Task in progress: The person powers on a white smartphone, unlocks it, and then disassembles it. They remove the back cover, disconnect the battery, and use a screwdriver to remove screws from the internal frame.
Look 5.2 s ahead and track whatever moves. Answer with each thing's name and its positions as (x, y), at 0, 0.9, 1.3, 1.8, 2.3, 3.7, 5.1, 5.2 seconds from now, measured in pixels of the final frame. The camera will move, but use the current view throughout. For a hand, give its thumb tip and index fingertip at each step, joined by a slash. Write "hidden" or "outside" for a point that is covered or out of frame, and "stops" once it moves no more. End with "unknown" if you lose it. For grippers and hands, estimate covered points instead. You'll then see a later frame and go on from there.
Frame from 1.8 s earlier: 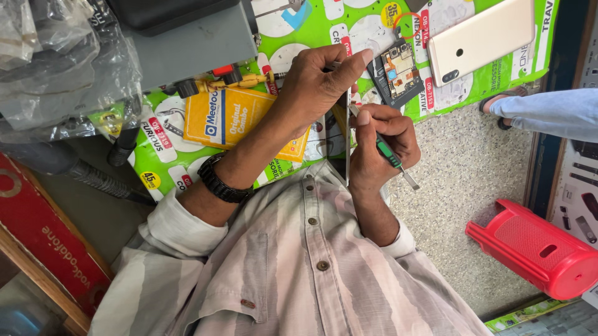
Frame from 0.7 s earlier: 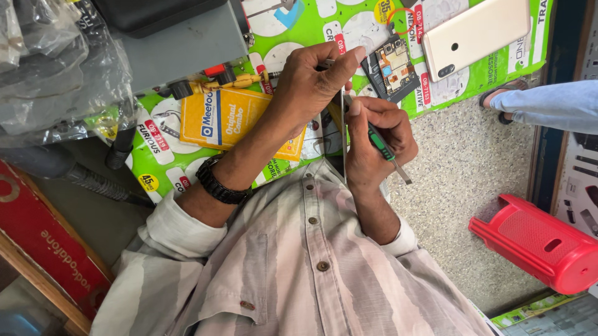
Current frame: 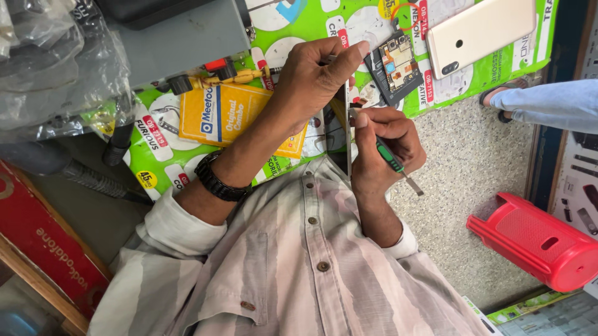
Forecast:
green-handled metal pry tool: (389, 157) (387, 149) (384, 149) (390, 144) (386, 150) (393, 156) (389, 153) (389, 152)
right hand: (364, 114)/(370, 128) (366, 107)/(370, 122) (361, 108)/(367, 123) (363, 108)/(368, 122) (359, 110)/(367, 121) (363, 127)/(372, 134) (366, 120)/(370, 130) (364, 119)/(369, 130)

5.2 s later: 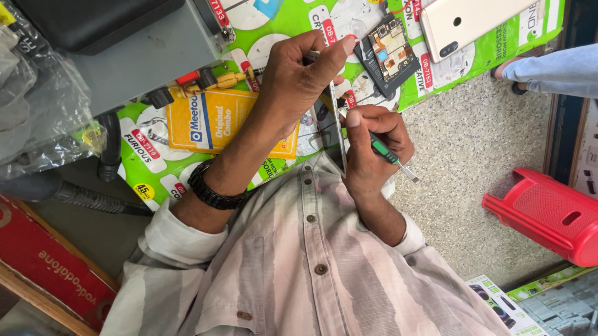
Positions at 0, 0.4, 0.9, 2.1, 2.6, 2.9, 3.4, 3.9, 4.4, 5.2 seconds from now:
white smartphone display frame: (336, 114) (335, 115) (335, 117) (334, 119) (333, 119) (332, 118) (332, 118) (333, 120) (327, 108) (314, 59)
green-handled metal pry tool: (383, 149) (379, 150) (380, 155) (384, 149) (383, 146) (379, 146) (379, 151) (379, 145) (395, 149) (439, 104)
left hand: (349, 47)/(320, 74) (350, 49)/(320, 75) (349, 50)/(318, 76) (352, 53)/(319, 79) (352, 53)/(320, 78) (350, 54)/(321, 78) (350, 53)/(321, 77) (350, 54)/(324, 79) (342, 42)/(317, 70) (334, 9)/(306, 43)
right hand: (355, 117)/(361, 127) (351, 117)/(360, 128) (353, 117)/(361, 132) (355, 114)/(364, 125) (355, 113)/(363, 125) (353, 112)/(360, 124) (352, 111)/(361, 125) (353, 105)/(361, 122) (374, 110)/(380, 125) (421, 94)/(435, 86)

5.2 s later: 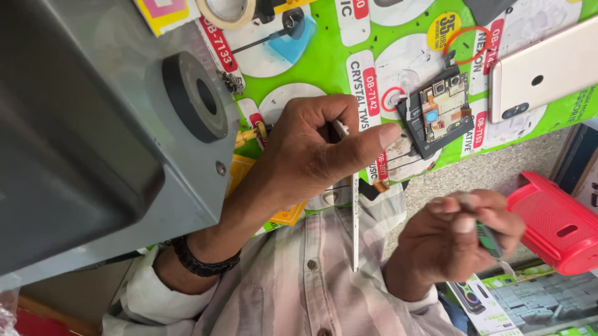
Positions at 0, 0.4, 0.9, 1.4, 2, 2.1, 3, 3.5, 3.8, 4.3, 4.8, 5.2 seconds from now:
white smartphone display frame: (354, 194) (366, 212) (364, 223) (368, 231) (362, 236) (362, 236) (363, 234) (363, 235) (361, 237) (361, 238) (358, 236) (359, 231)
green-handled metal pry tool: (489, 239) (418, 256) (404, 253) (406, 251) (398, 259) (397, 259) (396, 262) (395, 269) (394, 267) (406, 267) (408, 274) (405, 260)
left hand: (392, 137)/(342, 158) (400, 156)/(350, 171) (400, 164)/(347, 176) (404, 176)/(351, 182) (402, 179)/(350, 184) (401, 178)/(350, 185) (403, 179)/(354, 185) (407, 183)/(350, 185) (405, 184)/(351, 187) (399, 179)/(357, 187) (397, 176)/(357, 186) (394, 170)/(352, 182)
right hand: (469, 217)/(488, 211) (394, 223)/(409, 224) (377, 216)/(393, 220) (381, 213)/(391, 216) (378, 221)/(387, 224) (377, 221)/(387, 223) (378, 223)/(388, 226) (379, 228)/(389, 233) (379, 225)/(388, 230) (381, 231)/(391, 233) (380, 236)/(391, 241) (385, 225)/(394, 231)

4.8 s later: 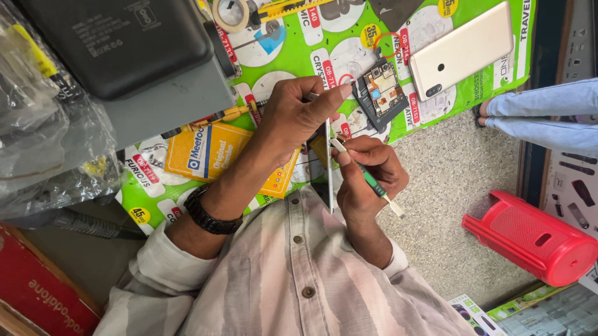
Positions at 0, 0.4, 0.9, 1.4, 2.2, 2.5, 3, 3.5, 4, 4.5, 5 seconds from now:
right hand: (346, 154)/(354, 156) (349, 149)/(357, 153) (343, 151)/(352, 154) (345, 153)/(352, 156) (347, 155)/(354, 158) (347, 156)/(356, 160) (351, 163)/(361, 166) (346, 163)/(357, 167) (343, 160)/(352, 166) (343, 158)/(352, 164) (345, 158)/(353, 161)

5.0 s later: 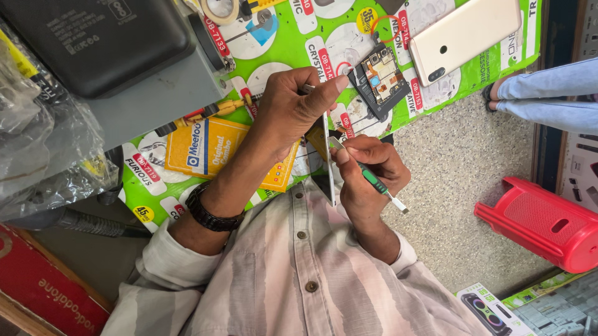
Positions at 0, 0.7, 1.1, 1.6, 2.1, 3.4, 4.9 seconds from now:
green-handled metal pry tool: (372, 178) (376, 174) (374, 174) (369, 173) (374, 174) (372, 169) (370, 165)
right hand: (344, 153)/(353, 155) (342, 151)/(353, 153) (349, 149)/(357, 151) (342, 146)/(351, 148) (344, 145)/(354, 152) (345, 140)/(352, 144) (340, 130)/(352, 136)

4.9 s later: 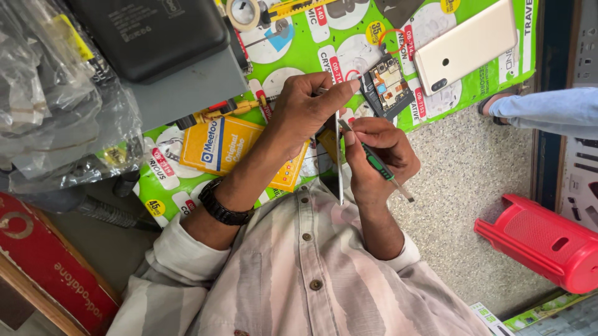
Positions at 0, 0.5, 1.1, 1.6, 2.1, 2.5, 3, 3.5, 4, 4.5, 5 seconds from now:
white smartphone display frame: (338, 147) (338, 146) (340, 145) (338, 145) (336, 145) (328, 137) (329, 139) (325, 136) (327, 134) (310, 129) (325, 120)
green-handled metal pry tool: (377, 165) (389, 161) (377, 163) (376, 165) outside outside stops
left hand: (353, 86)/(329, 111) (352, 88)/(331, 110) (353, 87)/(329, 110) (352, 87)/(329, 109) (351, 84)/(328, 108) (344, 75)/(333, 97) (339, 71)/(330, 93) (339, 70)/(335, 91) (342, 64)/(336, 85) (315, 68)/(309, 89) (285, 50)/(342, 55)
right hand: (350, 132)/(361, 137) (368, 124)/(375, 134) (351, 129)/(360, 137) (355, 129)/(363, 138) (439, 0)/outside (433, 139)/(476, 121) (460, 249)/(513, 255) (483, 257)/(539, 264) (478, 260)/(532, 267) (367, 176)/(415, 128) (323, 153)/(393, 94)

